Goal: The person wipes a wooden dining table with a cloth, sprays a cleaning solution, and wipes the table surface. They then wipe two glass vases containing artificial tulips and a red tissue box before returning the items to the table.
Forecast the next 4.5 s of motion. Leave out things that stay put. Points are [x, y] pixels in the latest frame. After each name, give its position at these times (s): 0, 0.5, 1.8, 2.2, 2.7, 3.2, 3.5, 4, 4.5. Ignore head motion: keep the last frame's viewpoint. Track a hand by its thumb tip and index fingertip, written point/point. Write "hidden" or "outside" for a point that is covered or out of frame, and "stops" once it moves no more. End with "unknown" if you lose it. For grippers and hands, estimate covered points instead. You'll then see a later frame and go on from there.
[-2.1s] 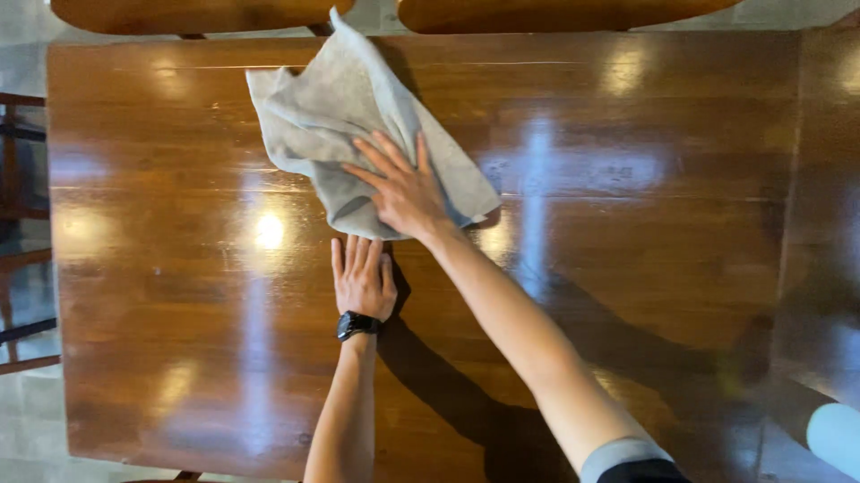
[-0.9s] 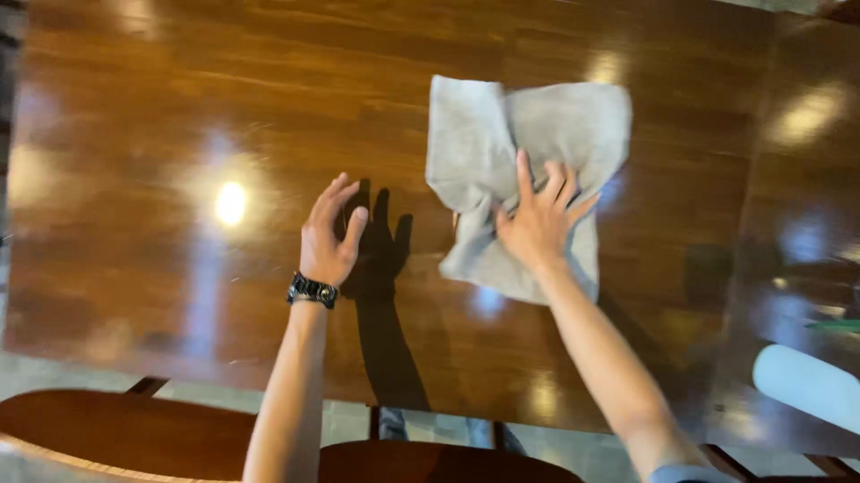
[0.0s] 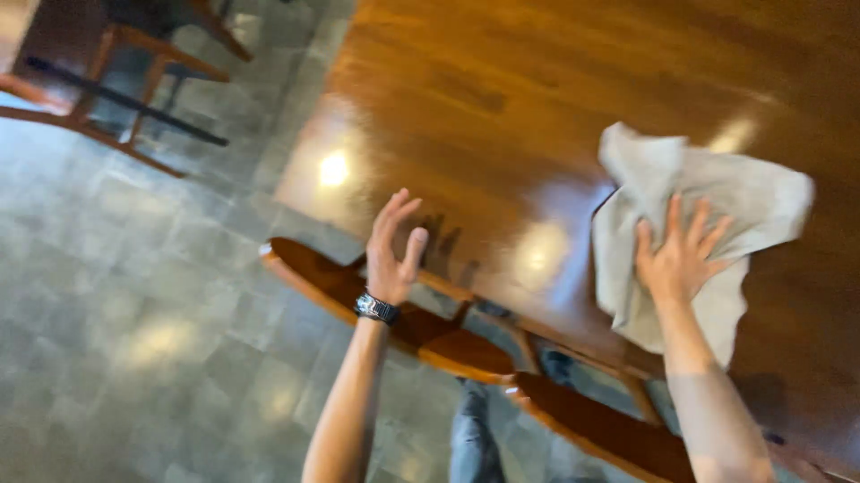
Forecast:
grey cloth: [688, 228] [361, 163] [822, 316] [638, 218] [655, 171] [776, 178] [724, 214] outside [695, 44]
left hand: [422, 230]/[414, 202] [307, 270]/[309, 260] [677, 292]/[668, 271] [566, 251]/[560, 234] [530, 222]/[528, 205] [564, 189]/[565, 203] [640, 155]/[638, 145] [662, 135]/[646, 82] [633, 130]/[635, 94]
right hand: [631, 230]/[666, 199] [333, 184]/[325, 142] [796, 307]/[829, 287] [601, 226]/[625, 187] [622, 168]/[647, 129] [748, 156]/[784, 141] [684, 222]/[715, 182] outside [657, 40]/[673, 11]

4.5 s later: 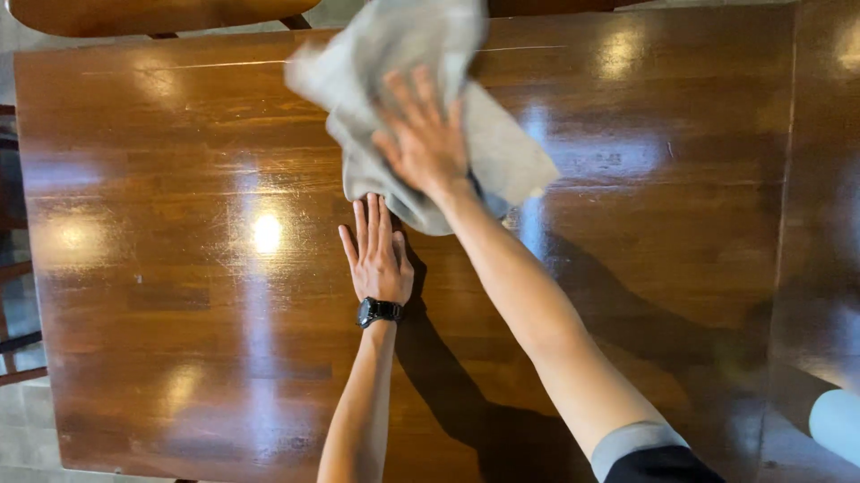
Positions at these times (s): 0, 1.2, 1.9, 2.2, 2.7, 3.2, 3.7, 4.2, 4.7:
grey cloth: [417, 114] [526, 274] [306, 228] [390, 296] [194, 242] [105, 343] [268, 330] [573, 367] [591, 366]
left hand: [397, 233]/[379, 198] [395, 230]/[379, 200] [265, 270]/[270, 254] [179, 310]/[188, 296] [18, 406]/[25, 392] outside/[43, 416] [151, 413]/[170, 367] [428, 371]/[436, 381] [299, 406]/[294, 377]
right hand: [372, 134]/[374, 95] [488, 302]/[492, 253] [282, 266]/[266, 219] [359, 312]/[366, 259] [137, 248]/[165, 201] [83, 393]/[51, 360] [248, 371]/[213, 329] [532, 364]/[547, 320] [536, 367]/[580, 323]

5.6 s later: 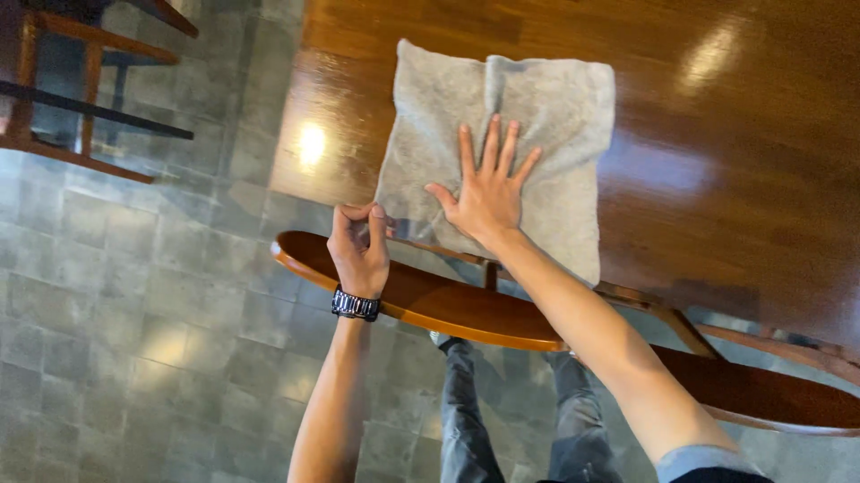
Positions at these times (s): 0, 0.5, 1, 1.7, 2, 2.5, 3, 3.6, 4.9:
grey cloth: [497, 154] [385, 144] [558, 171] outside [819, 213] [589, 114] [408, 88] [670, 110] outside
left hand: [379, 209]/[375, 213] [343, 216]/[350, 206] [512, 204]/[506, 180] [742, 231]/[727, 244] [648, 190]/[658, 181] [458, 130]/[462, 115] [349, 116]/[350, 104] [547, 117]/[550, 106] [742, 85]/[747, 74]
right hand: [427, 187]/[468, 125] [341, 191]/[326, 149] [502, 202]/[507, 152] [836, 238]/outside [786, 190]/[814, 173] [520, 108]/[558, 62] [356, 127]/[343, 63] [621, 108]/[646, 66] outside

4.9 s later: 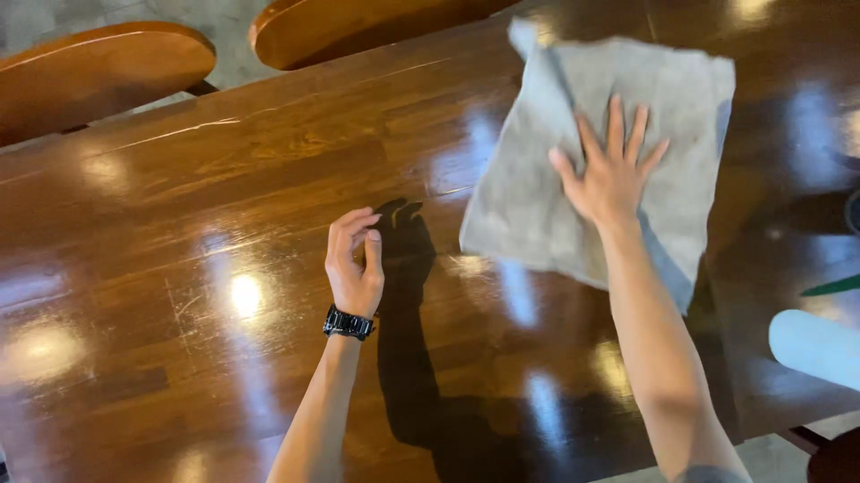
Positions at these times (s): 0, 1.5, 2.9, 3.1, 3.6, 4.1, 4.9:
grey cloth: [607, 158] [110, 288] [144, 373] [221, 391] outside outside outside
left hand: [373, 230]/[374, 218] [34, 397]/[33, 385] [44, 419]/[41, 405] [159, 413]/[124, 411] outside outside outside
right hand: [550, 153]/[577, 115] [68, 329]/[51, 288] [122, 403]/[98, 377] [200, 410]/[188, 380] outside outside outside

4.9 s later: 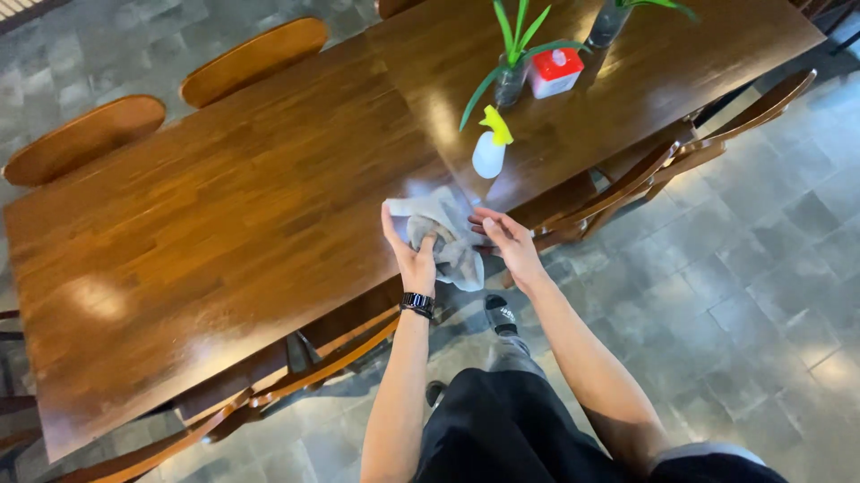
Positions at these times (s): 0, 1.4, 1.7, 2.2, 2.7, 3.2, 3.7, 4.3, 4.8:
grey cloth: [441, 237] [409, 138] [380, 120] [366, 159] [359, 219] [333, 221] [316, 210] [316, 220] [313, 233]
glass vase with white tulips: [509, 81] [505, 52] [455, 49] [385, 144] [358, 174] [347, 192] [333, 185] [315, 179] [303, 190]
left hand: [431, 235]/[386, 203] [392, 145]/[386, 146] [372, 124]/[376, 123] [393, 167]/[347, 162] [345, 204]/[362, 195] [335, 210]/[341, 201] [332, 201]/[327, 200] [316, 205]/[319, 199] [310, 217]/[315, 209]
right hand: [487, 222]/[476, 211] [513, 49]/[517, 44] [468, 38]/[469, 24] [382, 152]/[379, 127] [355, 185]/[358, 157] [351, 188]/[340, 171] [343, 182]/[332, 161] [338, 194]/[316, 163] [327, 209]/[301, 172]

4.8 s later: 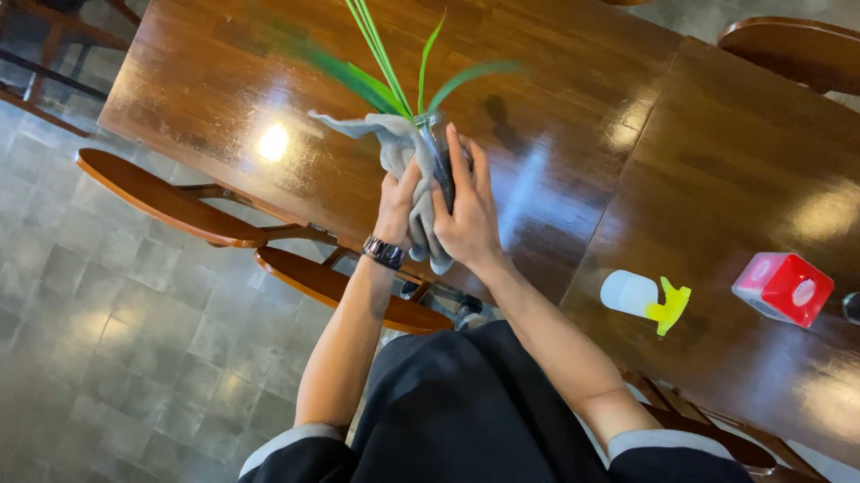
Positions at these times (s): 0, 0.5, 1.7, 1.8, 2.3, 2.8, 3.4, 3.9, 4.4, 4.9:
grey cloth: [407, 172] [410, 189] [419, 170] [403, 164] [317, 141] [275, 131] [298, 150] [380, 164] [517, 209] [587, 234]
glass vase with white tulips: [434, 161] [431, 165] [447, 162] [432, 158] [335, 129] [272, 37] [248, 16] stops
red tissue box: [783, 288] [783, 288] [783, 288] [783, 288] [783, 288] [783, 288] [783, 288] [783, 288] [783, 288] [701, 295]
left hand: [419, 160]/[431, 151] [404, 162]/[420, 152] [436, 168]/[439, 162] [427, 158]/[424, 148] [334, 143]/[342, 145] [250, 119]/[267, 117] [277, 146]/[290, 140] [350, 146]/[372, 147] [507, 186]/[526, 194] [580, 212]/[596, 216]
right hand: [437, 181]/[452, 127] [432, 171]/[440, 129] [467, 146]/[452, 127] [449, 154]/[443, 127] [341, 170]/[341, 129] [280, 76]/[298, 46] [291, 63]/[320, 26] [412, 98]/[416, 88] [596, 227]/[612, 218] [655, 287]/[735, 313]

